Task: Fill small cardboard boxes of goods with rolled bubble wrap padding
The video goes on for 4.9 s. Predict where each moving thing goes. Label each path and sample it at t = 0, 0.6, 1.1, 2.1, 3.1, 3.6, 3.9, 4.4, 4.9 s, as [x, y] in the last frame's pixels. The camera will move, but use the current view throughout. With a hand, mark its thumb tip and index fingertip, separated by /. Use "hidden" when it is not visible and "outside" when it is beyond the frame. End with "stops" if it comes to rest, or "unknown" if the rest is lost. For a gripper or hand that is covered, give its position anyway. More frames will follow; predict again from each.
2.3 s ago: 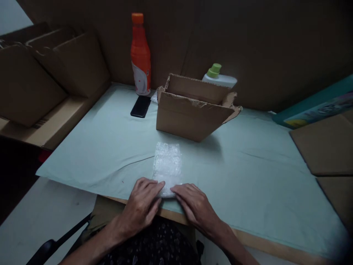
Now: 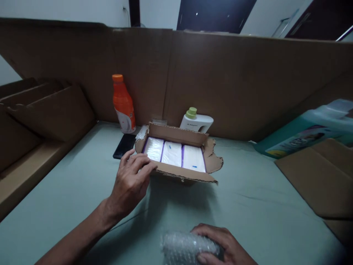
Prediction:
bubble wrap sheet: [188, 247] [141, 260] [151, 256] [132, 241] [171, 142] [174, 146] [175, 146] [177, 147] [175, 143]
bubble wrap sheet: [188, 247] [142, 256] [155, 247] [233, 224] stops
left hand: [146, 170]/[158, 166] [125, 237]/[121, 211] outside/[124, 237] outside/[135, 245] [116, 153]/[132, 146] [146, 145]/[152, 148] unknown
right hand: [201, 251]/[193, 234] [171, 243]/[170, 220] [184, 221]/[182, 221] [146, 260]/[137, 239] [232, 164]/[229, 153] [200, 153]/[198, 152] unknown

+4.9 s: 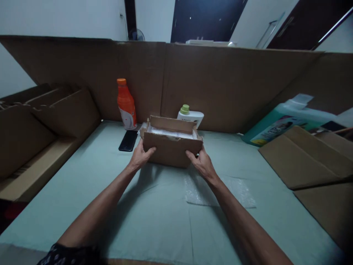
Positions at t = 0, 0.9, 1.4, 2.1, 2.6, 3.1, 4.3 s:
small cardboard box of white and purple packs: [172, 144] [156, 169] [196, 150] [295, 161] [283, 157] stops
bubble wrap sheet: [172, 133] [156, 160] [197, 140] hidden hidden hidden hidden
bubble wrap sheet: [221, 191] [221, 191] [221, 191] [221, 191] [214, 193] [159, 134] [159, 134]
left hand: [156, 148]/[151, 137] [125, 184]/[121, 165] [156, 186]/[146, 163] [155, 195]/[157, 187] [164, 207]/[170, 196] [122, 199]/[128, 188] [1, 191]/[1, 195]
right hand: [188, 153]/[191, 141] [177, 199]/[191, 161] [210, 166]/[227, 137] [278, 170]/[340, 177] [227, 194]/[234, 185] [168, 134]/[171, 126] [156, 144]/[159, 139]

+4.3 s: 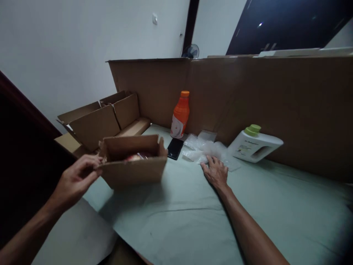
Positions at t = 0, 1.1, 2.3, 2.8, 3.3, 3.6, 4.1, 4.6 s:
small cardboard box with red snack bag: [134, 160] [205, 190] [195, 188] [195, 188] [194, 184] [194, 179] [210, 162] [227, 173]
bubble wrap sheet: [212, 153] [215, 151] [224, 263] [222, 260] stops
small bubble wrap piece: hidden hidden hidden hidden [308, 245] [331, 257] [297, 222] [323, 249]
left hand: [102, 168]/[100, 171] [171, 204]/[167, 191] [159, 207]/[153, 190] unknown
right hand: [203, 162]/[206, 157] [230, 172]/[227, 168] outside [234, 167]/[232, 165] [338, 260]/outside [230, 199]/[228, 182] [295, 233]/[287, 224] [246, 194]/[247, 186]

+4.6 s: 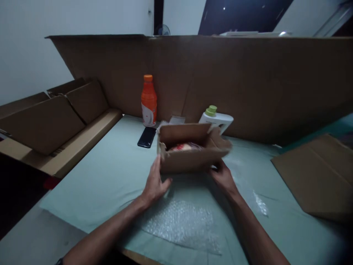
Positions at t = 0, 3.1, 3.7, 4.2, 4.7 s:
small cardboard box with red snack bag: [190, 150] hidden hidden [153, 168] [186, 136]
bubble wrap sheet: hidden [224, 164] [251, 150] [196, 216] [204, 170]
right hand: [204, 165]/[206, 158] [210, 140]/[211, 136] [242, 128]/[238, 129] [189, 193]/[181, 188] [213, 165]/[211, 168]

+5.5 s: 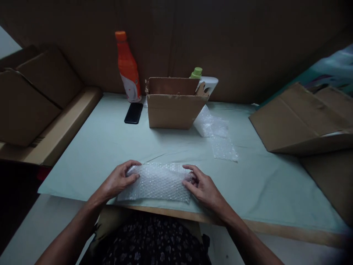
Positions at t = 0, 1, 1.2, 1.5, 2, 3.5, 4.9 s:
small cardboard box with red snack bag: [174, 103] [174, 103] [174, 103] [174, 103] [174, 103] [174, 103] [173, 140]
bubble wrap sheet: [156, 188] [171, 190] [175, 190] [168, 183] [162, 166] [158, 185] [191, 114]
bubble wrap sheet: [157, 180] [171, 189] [175, 190] [168, 183] [162, 166] [158, 185] [192, 117]
left hand: [140, 174]/[141, 167] [159, 149]/[166, 149] [157, 165]/[173, 153] [160, 222]/[171, 194] [157, 187]/[154, 168] [154, 185]/[144, 166] [141, 154]/[154, 152]
right hand: [184, 180]/[181, 167] [182, 202]/[182, 183] [188, 211]/[188, 185] [185, 207]/[178, 197] [177, 190]/[166, 184] [167, 185]/[162, 177] [209, 113]/[205, 106]

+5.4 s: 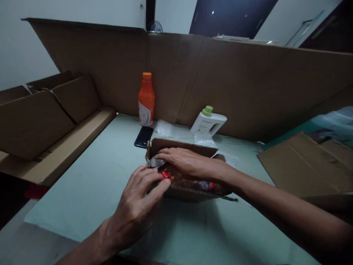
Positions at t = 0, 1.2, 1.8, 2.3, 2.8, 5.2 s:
small cardboard box with red snack bag: [186, 173] [170, 199] outside outside outside outside
bubble wrap sheet: [157, 161] [141, 172] [218, 202] hidden hidden hidden
bubble wrap sheet: [157, 161] [141, 172] [218, 202] hidden hidden hidden
left hand: [156, 191]/[171, 184] [136, 209]/[132, 189] [191, 261]/[191, 223] outside/[227, 261] outside/[207, 246] [156, 184]/[148, 171]
right hand: [166, 167]/[156, 164] [191, 231]/[205, 189] outside outside [232, 199]/[228, 187] [198, 204]/[202, 181]

